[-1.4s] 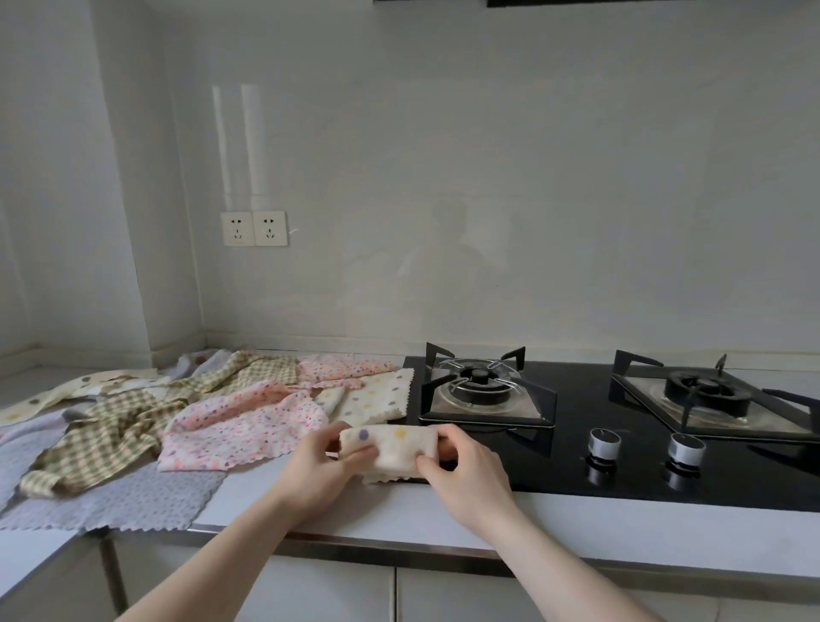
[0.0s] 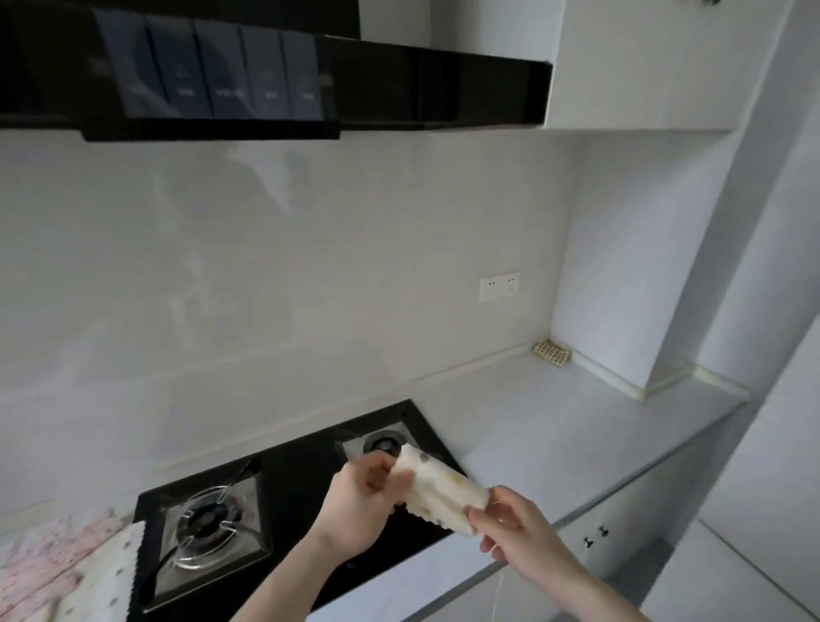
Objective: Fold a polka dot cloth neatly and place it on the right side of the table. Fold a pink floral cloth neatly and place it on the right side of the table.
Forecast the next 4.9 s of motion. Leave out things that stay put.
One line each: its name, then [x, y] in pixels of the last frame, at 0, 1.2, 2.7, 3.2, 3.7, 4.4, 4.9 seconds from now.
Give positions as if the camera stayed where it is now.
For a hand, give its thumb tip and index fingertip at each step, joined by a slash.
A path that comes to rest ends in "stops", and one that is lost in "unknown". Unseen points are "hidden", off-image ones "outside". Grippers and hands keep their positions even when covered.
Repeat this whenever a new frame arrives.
cream polka dot cloth: [439, 491] [564, 378] [579, 362] [581, 364] [581, 364] hidden hidden
left hand: [410, 472]/[408, 484] [541, 364]/[534, 374] [526, 347]/[525, 347] [513, 361]/[512, 360] [467, 421]/[466, 418] outside outside
right hand: [469, 515]/[474, 518] [581, 401]/[583, 408] [588, 380]/[588, 381] [588, 382]/[599, 387] [491, 433]/[488, 430] [369, 564]/[348, 557] outside

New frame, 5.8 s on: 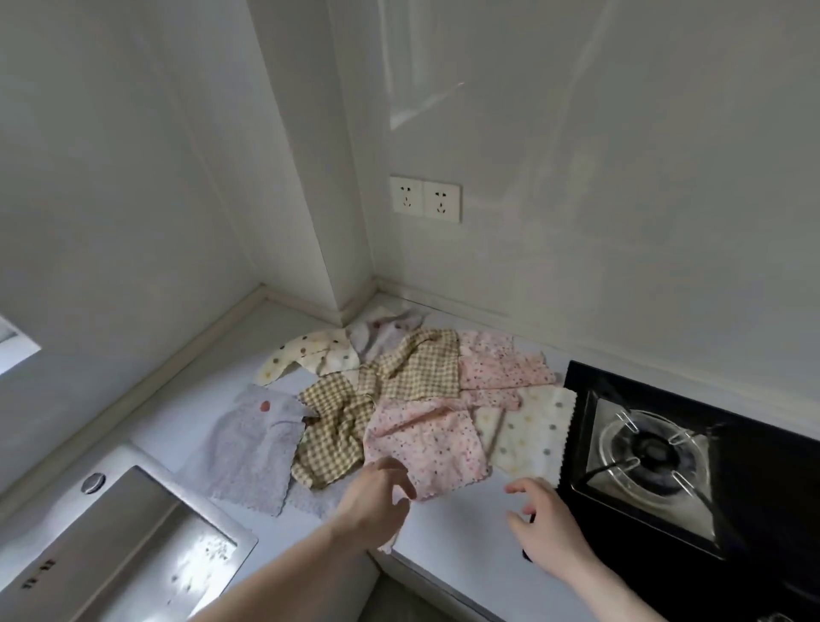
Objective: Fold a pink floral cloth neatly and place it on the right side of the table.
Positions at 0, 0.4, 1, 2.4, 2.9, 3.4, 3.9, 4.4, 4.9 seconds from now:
pink floral cloth: [427, 445] [427, 445] [421, 442] [456, 527] [501, 576] [522, 509] [521, 529] [521, 539] [526, 521]
left hand: [405, 497]/[416, 493] [420, 495]/[414, 475] [419, 496]/[415, 485] [384, 514]/[391, 509] [430, 531]/[402, 539] [466, 478]/[472, 485] [463, 514]/[472, 515] [451, 547]/[462, 546] [472, 514]/[474, 495]
right hand: [509, 516]/[503, 496] [464, 496]/[466, 467] [454, 492]/[458, 466] [550, 572]/[542, 581] [577, 557]/[574, 563] [603, 504]/[595, 513] [602, 567]/[594, 575] outside [586, 560]/[604, 540]

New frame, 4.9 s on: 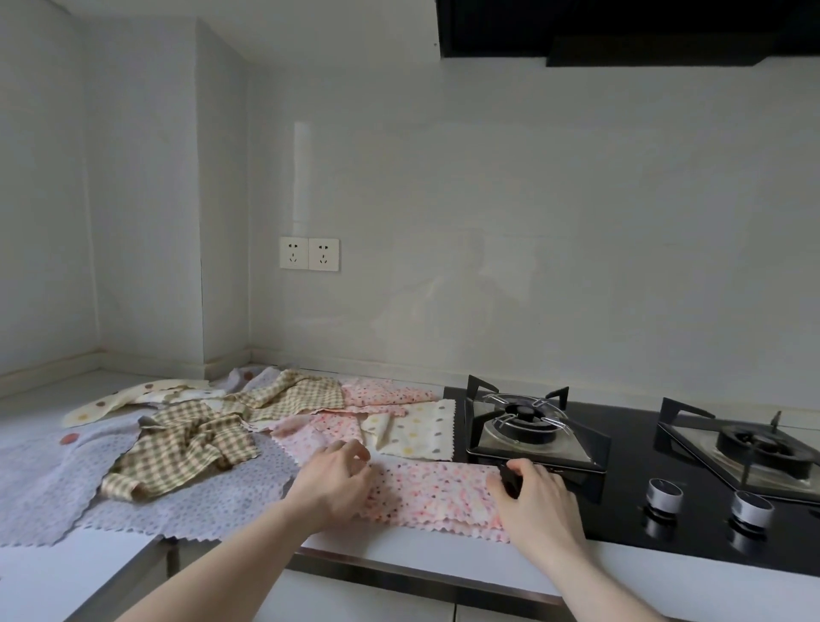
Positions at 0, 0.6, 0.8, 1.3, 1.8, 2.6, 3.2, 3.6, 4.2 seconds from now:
pink floral cloth: [432, 496] [432, 497] [434, 499] [432, 505] [442, 499] [412, 494] stops
left hand: [370, 461]/[370, 456] [379, 481]/[369, 464] [371, 477]/[367, 455] [360, 468]/[361, 471] [369, 469]/[368, 461] [362, 470]/[372, 455] [391, 466]/[373, 451] [382, 482]/[375, 447] [384, 472]/[376, 454]
right hand: [494, 468]/[506, 461] [486, 479]/[493, 474] [493, 484]/[497, 473] [499, 477]/[500, 462] [507, 475]/[513, 467] [416, 441]/[421, 423] [443, 454]/[446, 440] [429, 460]/[436, 449] [430, 469]/[433, 442]

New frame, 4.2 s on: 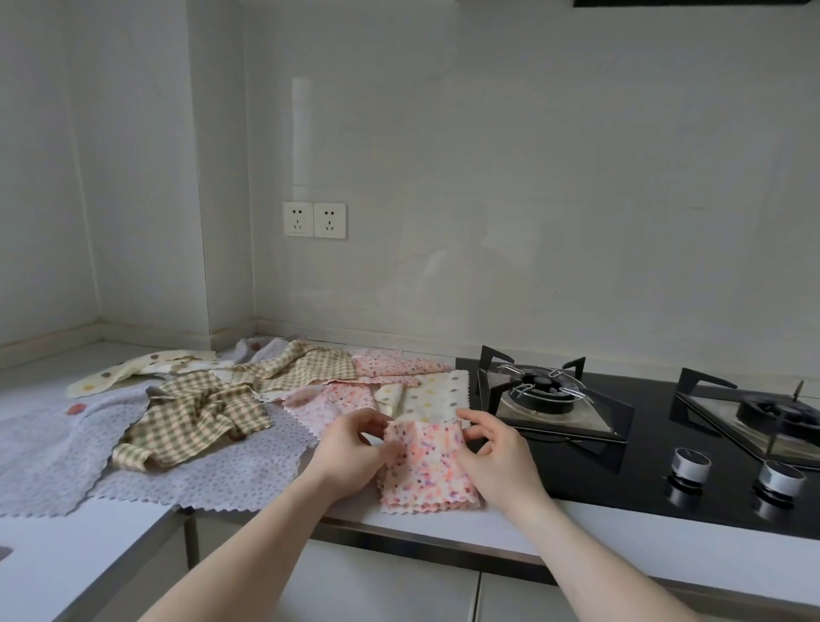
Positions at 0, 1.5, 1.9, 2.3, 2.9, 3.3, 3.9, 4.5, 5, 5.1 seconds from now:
pink floral cloth: [428, 467] [419, 456] [423, 458] [422, 460] [425, 469] [429, 465] [413, 399] [420, 236] outside outside
left hand: [403, 442]/[394, 424] [383, 440]/[393, 436] [418, 454]/[410, 424] [405, 455]/[406, 450] [414, 465]/[404, 461] [405, 451]/[400, 434] [395, 454]/[401, 445] [396, 377]/[386, 373] [547, 228]/[529, 232] [617, 228]/[600, 227]
right hand: [451, 439]/[454, 412] [458, 453]/[446, 447] [455, 454]/[447, 452] [447, 466]/[448, 465] [433, 459]/[450, 469] [438, 459]/[449, 442] [436, 465]/[443, 454] [446, 388]/[446, 377] [590, 221]/[588, 230] [677, 229]/[669, 231]

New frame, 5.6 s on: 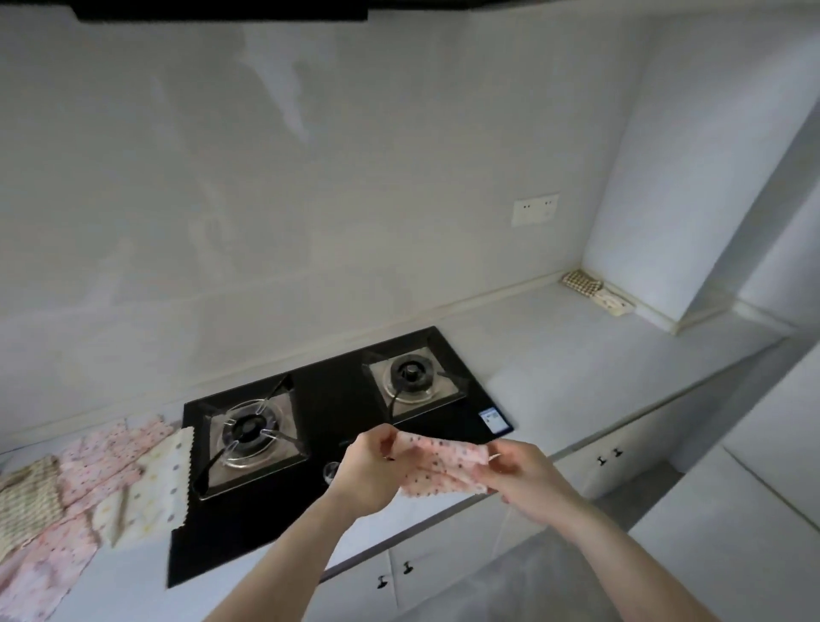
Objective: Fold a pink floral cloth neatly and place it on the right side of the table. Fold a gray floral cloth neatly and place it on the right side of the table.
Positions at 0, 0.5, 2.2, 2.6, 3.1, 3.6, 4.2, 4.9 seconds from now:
pink floral cloth: [441, 466] [594, 359] [649, 300] [651, 288] [662, 292] hidden hidden hidden
left hand: [420, 447]/[412, 448] [535, 371]/[522, 380] [570, 295]/[571, 293] [563, 299]/[564, 298] [523, 353]/[518, 348] [439, 503]/[428, 495] outside outside
right hand: [470, 468]/[475, 468] [582, 391]/[587, 399] [648, 332]/[651, 339] [649, 318]/[653, 314] [536, 339]/[526, 327] [459, 438]/[436, 412] [253, 554]/[225, 534] [121, 564]/[106, 549]

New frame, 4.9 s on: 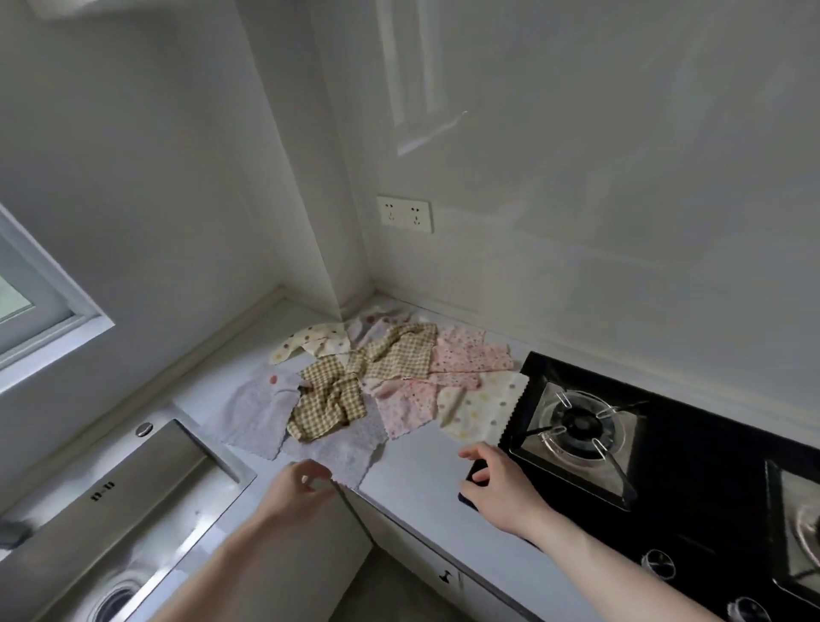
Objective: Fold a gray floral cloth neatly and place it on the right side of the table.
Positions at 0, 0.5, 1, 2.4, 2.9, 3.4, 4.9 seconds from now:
gray floral cloth: [256, 412] [256, 412] [261, 398] [422, 468] [423, 471] [427, 442] [446, 466]
left hand: [332, 494]/[332, 480] [274, 466]/[277, 453] [254, 388]/[255, 380] [378, 469]/[375, 470] [352, 427]/[362, 432] [346, 443]/[352, 447] [391, 456]/[388, 452]
right hand: [462, 481]/[457, 456] [377, 455]/[378, 439] [356, 442]/[354, 427] [453, 504]/[447, 510] [463, 483]/[459, 482] [462, 501]/[463, 511] [481, 475]/[491, 471]

